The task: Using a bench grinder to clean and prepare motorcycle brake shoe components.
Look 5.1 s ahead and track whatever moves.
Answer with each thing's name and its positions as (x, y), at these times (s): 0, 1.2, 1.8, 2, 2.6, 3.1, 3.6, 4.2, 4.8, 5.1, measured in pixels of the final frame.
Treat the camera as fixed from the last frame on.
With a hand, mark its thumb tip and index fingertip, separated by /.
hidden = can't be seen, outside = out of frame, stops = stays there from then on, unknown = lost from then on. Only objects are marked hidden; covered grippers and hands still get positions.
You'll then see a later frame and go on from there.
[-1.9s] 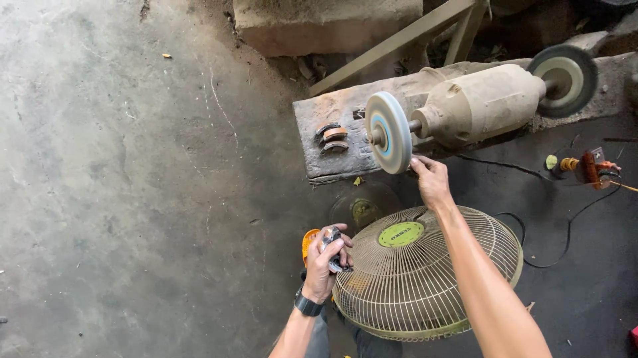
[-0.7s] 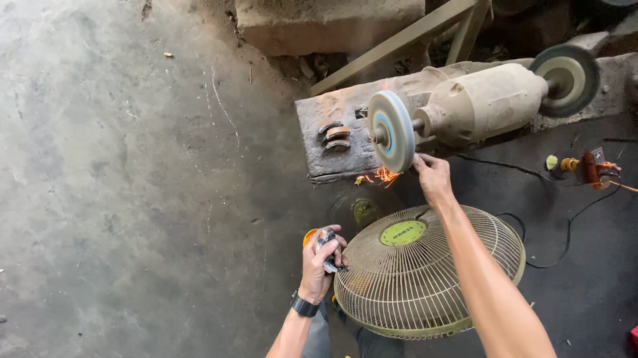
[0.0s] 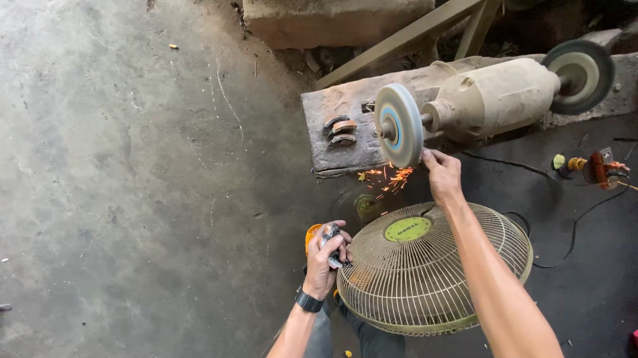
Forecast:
curved brake shoe with orange lining: (423, 156) (427, 162) (409, 228) (406, 225) (424, 166) (420, 163) (423, 161) hidden hidden hidden
bunch of orange-lined brake shoes: (333, 246) (345, 242) (396, 241) (387, 231) (363, 234) (343, 238) (349, 240) (387, 236) (304, 244) (317, 284)
left hand: (340, 237)/(343, 223) (364, 244)/(358, 227) (413, 244)/(409, 229) (394, 222)/(390, 217) (371, 225)/(370, 219) (351, 230)/(349, 226) (357, 232)/(355, 228) (389, 232)/(397, 213) (308, 238)/(309, 227) (323, 281)/(324, 256)
right hand: (424, 151)/(418, 148) (436, 159)/(427, 152) (427, 231)/(417, 228) (422, 230)/(408, 228) (428, 169)/(427, 161) (417, 157)/(417, 155) (426, 159)/(423, 153) (458, 190)/(449, 182) (478, 155)/(471, 161) (500, 214)/(496, 205)

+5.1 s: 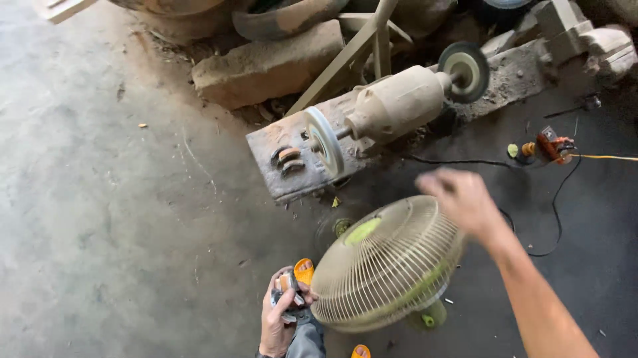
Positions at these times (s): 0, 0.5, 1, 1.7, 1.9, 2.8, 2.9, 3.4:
green electric fan: (391, 265) (391, 265) (391, 265) (391, 265) (397, 263) (428, 289) (437, 294) (475, 327)
bunch of orange-lined brake shoes: (287, 294) outside (321, 340) outside outside outside outside outside
left hand: (291, 290)/(291, 267) outside (323, 336)/(321, 324) outside/(314, 352) outside outside outside outside
right hand: (424, 182)/(423, 178) (364, 345)/(364, 340) (347, 248)/(350, 238) (416, 303)/(402, 305) (441, 266)/(427, 259) (485, 302)/(474, 300) (492, 309)/(483, 305) (528, 356)/(519, 354)

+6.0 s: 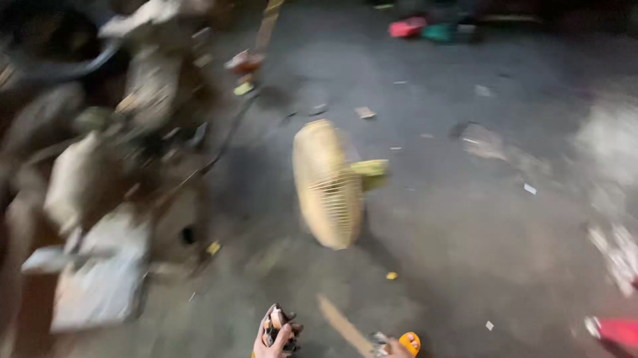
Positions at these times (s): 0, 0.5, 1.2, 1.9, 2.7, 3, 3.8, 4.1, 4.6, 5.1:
bunch of orange-lined brake shoes: (280, 328) (523, 301) outside outside outside outside outside outside outside outside
left hand: (287, 327)/(277, 311) (529, 291)/(521, 288) outside outside outside outside outside outside outside outside

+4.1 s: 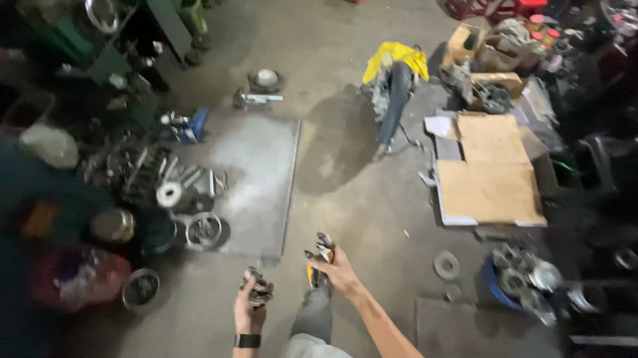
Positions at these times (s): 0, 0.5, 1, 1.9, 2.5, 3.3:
bunch of orange-lined brake shoes: (257, 288) (282, 119) (261, 57) outside outside outside
set of three brake shoes: (321, 259) (336, 103) outside outside outside outside
left hand: (250, 282)/(253, 277) (279, 111)/(279, 112) (259, 50)/(257, 53) outside outside outside
right hand: (312, 264)/(317, 245) (331, 100)/(334, 99) outside outside outside outside

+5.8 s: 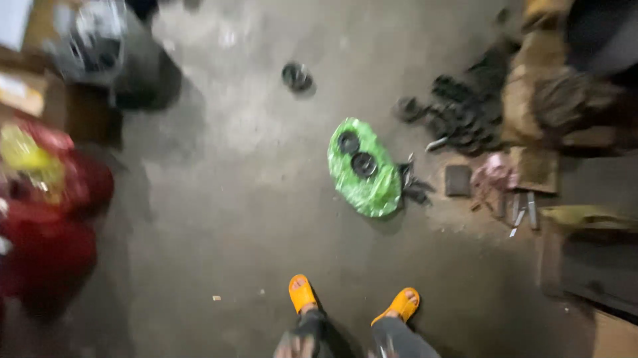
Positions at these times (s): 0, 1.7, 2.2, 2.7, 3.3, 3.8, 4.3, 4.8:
bunch of orange-lined brake shoes: (296, 347) (325, 215) (325, 219) (331, 217) (326, 232) (328, 236) stops
left hand: (304, 337)/(301, 330) (326, 209)/(322, 204) (325, 213)/(321, 211) (331, 211)/(328, 208) (329, 228)/(326, 226) (331, 231)/(332, 229) (329, 231)/(329, 226) (331, 229)/(335, 226)

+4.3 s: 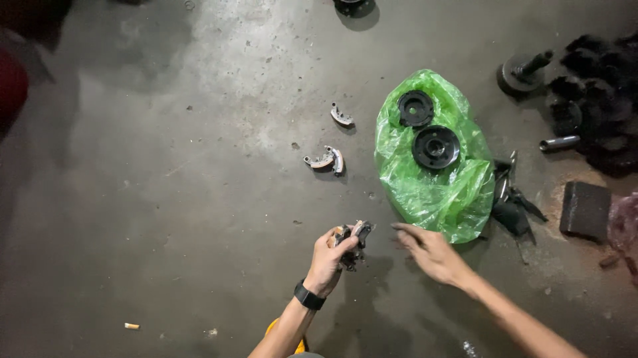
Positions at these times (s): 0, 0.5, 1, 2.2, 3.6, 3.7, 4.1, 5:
bunch of orange-lined brake shoes: (353, 244) (361, 250) (368, 230) (366, 240) (283, 201) stops
curved silver brake shoe: (319, 161) (319, 161) (319, 161) (319, 161) (311, 152) (313, 149) (320, 173) (367, 234)
curved silver brake shoe: (337, 159) (337, 159) (337, 159) (337, 159) (337, 159) (337, 159) (337, 168) (421, 226)
left hand: (355, 239)/(355, 231) (363, 236)/(368, 232) (342, 209)/(372, 206) (358, 229)/(366, 219) (325, 164)/(325, 146) (326, 164)/(325, 150) (331, 193)/(326, 173) (353, 227)/(372, 218)
right hand: (401, 238)/(394, 226) (381, 235)/(385, 222) (360, 251)/(372, 221) (386, 245)/(394, 206) (379, 210)/(377, 197) (374, 186)/(379, 180) (344, 178)/(355, 173) (442, 219)/(420, 212)

